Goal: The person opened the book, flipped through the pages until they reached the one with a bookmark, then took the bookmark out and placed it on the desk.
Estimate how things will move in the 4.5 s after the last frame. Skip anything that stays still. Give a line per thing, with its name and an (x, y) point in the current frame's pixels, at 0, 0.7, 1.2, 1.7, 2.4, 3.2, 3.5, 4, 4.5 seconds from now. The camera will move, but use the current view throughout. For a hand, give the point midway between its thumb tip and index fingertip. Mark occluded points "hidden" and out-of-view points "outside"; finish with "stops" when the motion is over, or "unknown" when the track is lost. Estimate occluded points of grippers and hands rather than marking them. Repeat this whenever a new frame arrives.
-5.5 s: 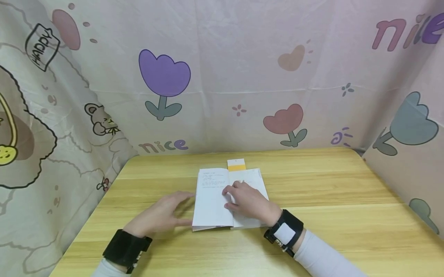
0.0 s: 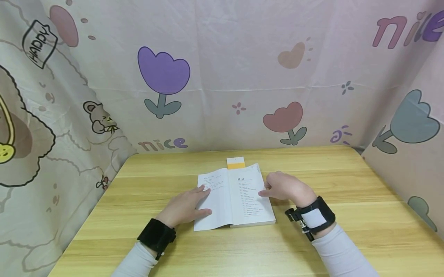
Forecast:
right hand: (263, 198) (261, 197) (261, 192) (265, 189) (263, 188) (259, 188) stops

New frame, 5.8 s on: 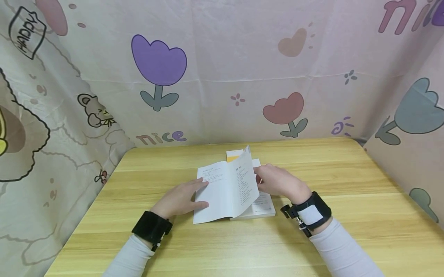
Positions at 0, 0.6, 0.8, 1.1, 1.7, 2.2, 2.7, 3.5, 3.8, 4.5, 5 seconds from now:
right hand: (249, 184) (241, 188) (238, 189) (237, 192) (228, 192) (226, 194) (224, 196) (220, 199) (220, 200) (219, 203) (219, 205)

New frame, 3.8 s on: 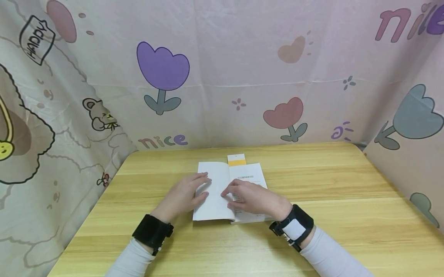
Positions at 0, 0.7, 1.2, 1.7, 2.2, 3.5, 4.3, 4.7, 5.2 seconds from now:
left hand: (205, 189) (207, 194) (207, 196) stops
right hand: (221, 203) (220, 206) (219, 207) (222, 207) (233, 198) (260, 194) (257, 192) (251, 186) (250, 185)

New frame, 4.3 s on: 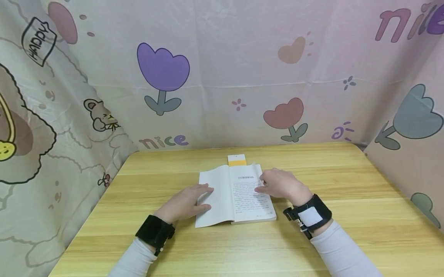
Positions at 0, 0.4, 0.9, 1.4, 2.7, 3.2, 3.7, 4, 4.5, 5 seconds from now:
right hand: (257, 192) (251, 186) (250, 185) (251, 184) (251, 182) (248, 187) (244, 188) (241, 189) (236, 193) (230, 197)

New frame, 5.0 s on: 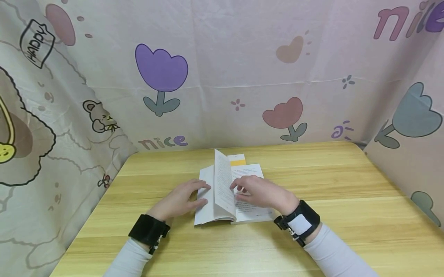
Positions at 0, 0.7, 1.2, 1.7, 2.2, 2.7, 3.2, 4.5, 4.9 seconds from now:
left hand: (203, 196) (197, 179) (203, 184) (205, 190) (206, 193) (207, 198) (207, 202) (206, 204) unknown
right hand: (229, 197) (224, 200) (222, 201) (221, 201) (221, 203) (221, 205) (222, 205) (259, 190) (263, 193)

